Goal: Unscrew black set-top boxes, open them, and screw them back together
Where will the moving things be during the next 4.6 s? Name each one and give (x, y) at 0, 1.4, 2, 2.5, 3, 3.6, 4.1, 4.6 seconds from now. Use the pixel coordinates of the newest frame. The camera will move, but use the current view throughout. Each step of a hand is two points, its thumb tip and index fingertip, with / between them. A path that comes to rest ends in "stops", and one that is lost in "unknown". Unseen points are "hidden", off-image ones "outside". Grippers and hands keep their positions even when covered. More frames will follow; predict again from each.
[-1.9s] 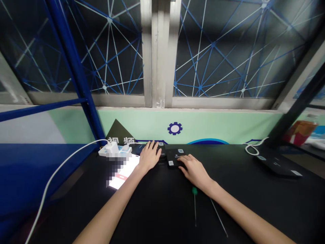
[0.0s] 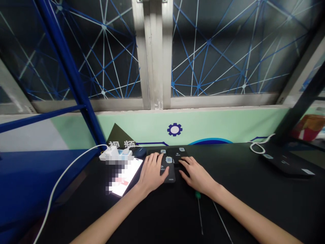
black set-top box body shell: (164, 169) (167, 187) (172, 180) (170, 173) (172, 185) (171, 187) (172, 189) (172, 190)
dark green and black screwdriver: (198, 196) (198, 196) (198, 196) (198, 196) (198, 196) (198, 196) (197, 193) (195, 190)
left hand: (167, 166)/(165, 155) (162, 167)/(164, 166) (164, 166)/(165, 165) (165, 169)/(168, 168) (168, 205)/(172, 170) (164, 176)/(165, 173) (166, 177)/(168, 173) (168, 181)/(163, 175)
right hand: (182, 169)/(178, 161) (176, 205)/(171, 170) (179, 181)/(173, 161) (181, 176)/(178, 167) (188, 165)/(190, 169) (191, 169)/(202, 175) (192, 179)/(199, 179) (191, 175)/(197, 176)

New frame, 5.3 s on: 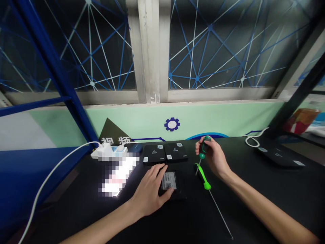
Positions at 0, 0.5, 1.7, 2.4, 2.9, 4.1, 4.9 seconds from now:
dark green and black screwdriver: (202, 156) (185, 147) (179, 140) (177, 138) (178, 143) (174, 150) (174, 151)
left hand: (172, 189)/(169, 168) (173, 196)/(167, 166) unknown
right hand: (203, 141)/(201, 143) (186, 129)/(186, 136) (176, 128)/(178, 133) (174, 127)/(175, 137) (174, 128)/(176, 136) (171, 135)/(172, 139) (170, 135)/(171, 140)

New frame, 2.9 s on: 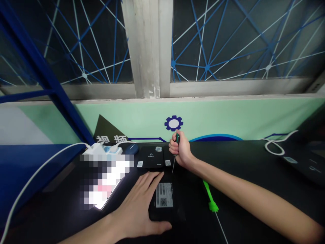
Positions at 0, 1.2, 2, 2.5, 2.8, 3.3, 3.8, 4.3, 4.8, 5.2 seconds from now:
black set-top box body shell: (167, 201) (163, 207) (162, 209) (163, 209) (162, 209) (162, 210) (164, 209) (163, 207) (162, 208) (161, 211)
black bottom cover with label: (165, 196) (162, 201) (162, 203) (163, 202) (162, 202) (162, 203) (163, 202) (163, 199) stops
dark green and black screwdriver: (176, 151) (172, 157) (171, 158) (172, 158) (173, 159) (172, 159) (173, 160) (174, 158) (185, 164) (192, 189)
left hand: (166, 228)/(163, 174) (158, 240)/(166, 178) outside/(166, 179) (160, 243)/(166, 179) outside/(166, 179) outside/(165, 178) outside/(164, 178) (162, 239)/(165, 176) (163, 219)/(167, 179) (157, 194)/(166, 178)
right hand: (175, 129)/(176, 138) (171, 136)/(171, 142) (170, 136)/(170, 143) (170, 133)/(171, 143) (173, 136)/(173, 142) (172, 136)/(173, 143) (171, 134)/(172, 144) (173, 132)/(173, 142) (176, 137)/(180, 146) (181, 158)/(186, 165)

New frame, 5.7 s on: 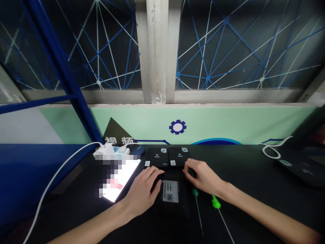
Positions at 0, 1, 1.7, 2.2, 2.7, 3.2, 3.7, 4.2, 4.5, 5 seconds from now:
black bottom cover with label: (171, 192) (172, 193) (177, 170) (176, 157) stops
green circuit board: hidden hidden (171, 198) (171, 198) (171, 198) (174, 196) (175, 196) (174, 194) (178, 189) (195, 163)
left hand: (160, 180)/(166, 173) (154, 177)/(152, 184) stops
right hand: (186, 170)/(188, 175) (177, 221)/(168, 182) (182, 185)/(185, 169) (179, 168)/(185, 160) (184, 173)/(184, 173) (185, 187)/(184, 188) (186, 188)/(183, 185) (184, 187)/(182, 185) (185, 184)/(184, 183) (193, 168)/(194, 166)

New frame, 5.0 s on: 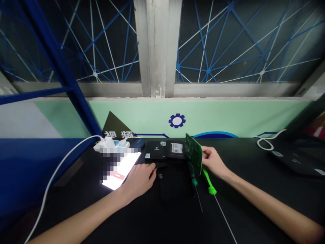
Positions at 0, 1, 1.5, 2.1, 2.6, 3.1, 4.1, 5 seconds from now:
black bottom cover with label: (177, 148) (177, 148) (177, 148) (177, 148) (177, 148) (177, 148) (176, 148) (176, 175)
green circuit board: (194, 154) (182, 173) (175, 180) (173, 183) (174, 184) (174, 184) (168, 190) (168, 190)
right hand: (191, 159)/(192, 157) (184, 168)/(184, 169) (184, 175)/(181, 174) (183, 176)/(180, 175) (183, 176)/(181, 176) (183, 176)/(181, 176) (176, 159)/(173, 141) (181, 193)/(175, 167)

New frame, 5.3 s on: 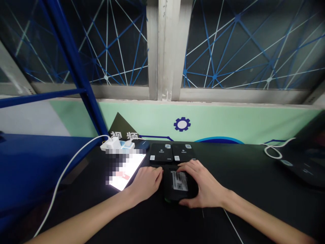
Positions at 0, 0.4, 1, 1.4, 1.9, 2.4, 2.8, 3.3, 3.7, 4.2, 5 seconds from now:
right hand: (184, 203)/(179, 175) (183, 205)/(180, 178) (183, 207)/(180, 180) (182, 207)/(184, 183) (181, 207)/(177, 175) (180, 197)/(171, 172) (180, 196)/(170, 173) (181, 197)/(170, 175) (181, 199)/(171, 174) (182, 206)/(173, 173) (183, 203)/(182, 175)

